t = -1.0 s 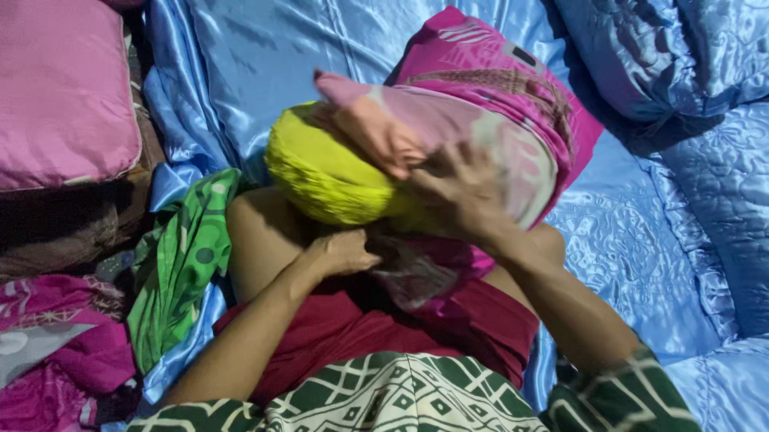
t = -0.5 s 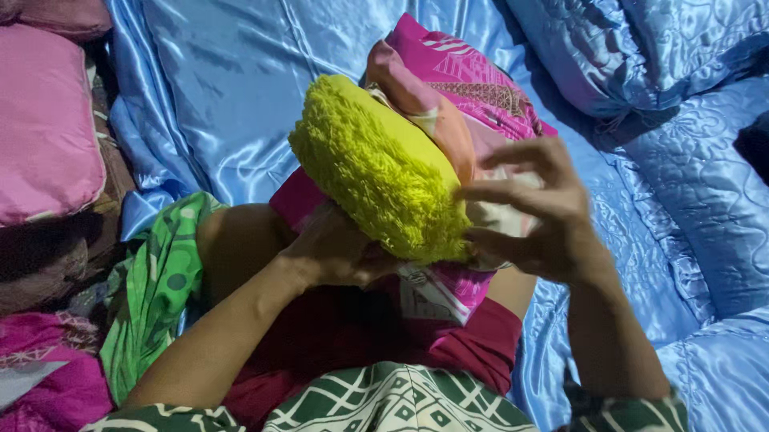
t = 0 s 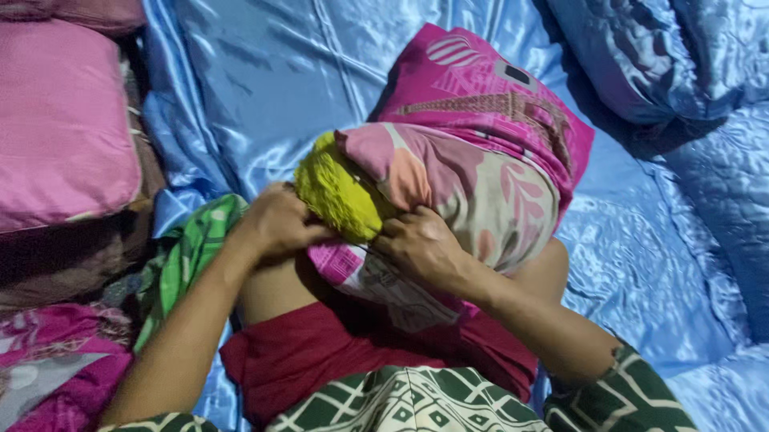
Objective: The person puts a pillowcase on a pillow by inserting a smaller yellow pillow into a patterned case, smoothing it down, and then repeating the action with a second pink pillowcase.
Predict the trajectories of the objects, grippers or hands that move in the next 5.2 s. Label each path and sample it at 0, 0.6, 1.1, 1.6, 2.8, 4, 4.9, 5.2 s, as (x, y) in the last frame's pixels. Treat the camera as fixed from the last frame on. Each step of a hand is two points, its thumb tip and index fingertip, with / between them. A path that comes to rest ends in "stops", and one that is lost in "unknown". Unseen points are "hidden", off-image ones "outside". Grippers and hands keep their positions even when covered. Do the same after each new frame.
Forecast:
fuzzy yellow pillow: (341, 192) (345, 182) (322, 171) hidden hidden hidden hidden hidden
pink and cream floral pillow: (463, 192) (470, 177) (452, 188) (466, 200) (445, 182) (447, 171) (408, 141) (419, 149)
pink Eiffel Tower pillowcase: (475, 132) (465, 127) (458, 136) (463, 141) (447, 90) (429, 116) (401, 118) (396, 122)
left hand: (341, 230)/(315, 222) (340, 215)/(328, 200) (318, 180)/(296, 184) (405, 205)/(397, 203) (309, 113)/(317, 104) (424, 178)/(450, 157) (332, 116)/(363, 76) (345, 134)/(395, 84)
right hand: (390, 258)/(380, 246) (375, 224)/(351, 195) (359, 231)/(349, 221) (369, 216)/(349, 193) unknown

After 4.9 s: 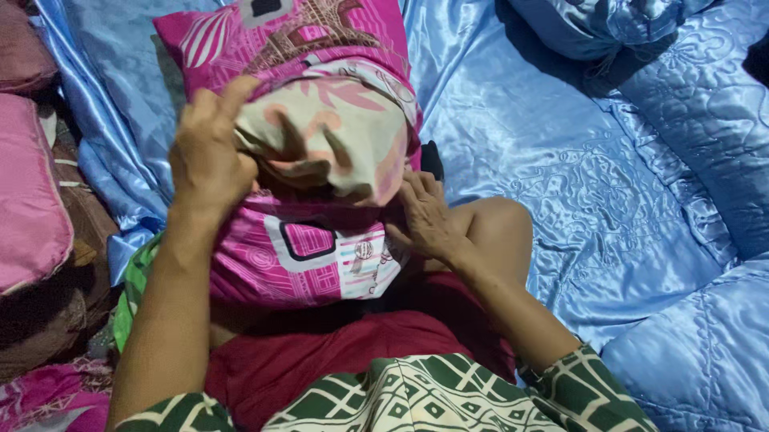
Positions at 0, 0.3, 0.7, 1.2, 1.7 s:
pink and cream floral pillow: (327, 142) (340, 147) (362, 209) (361, 196) hidden
pink Eiffel Tower pillowcase: (312, 120) (308, 125) (353, 173) (354, 165) (334, 174)
left hand: (235, 135)/(252, 88) (255, 150)/(286, 90) (385, 244)/(390, 238) (282, 184)/(262, 186) (244, 215)/(249, 201)
right hand: (390, 223)/(393, 181) (391, 222)/(400, 178) (435, 194)/(450, 200) (488, 159)/(498, 161) (389, 218)/(391, 206)

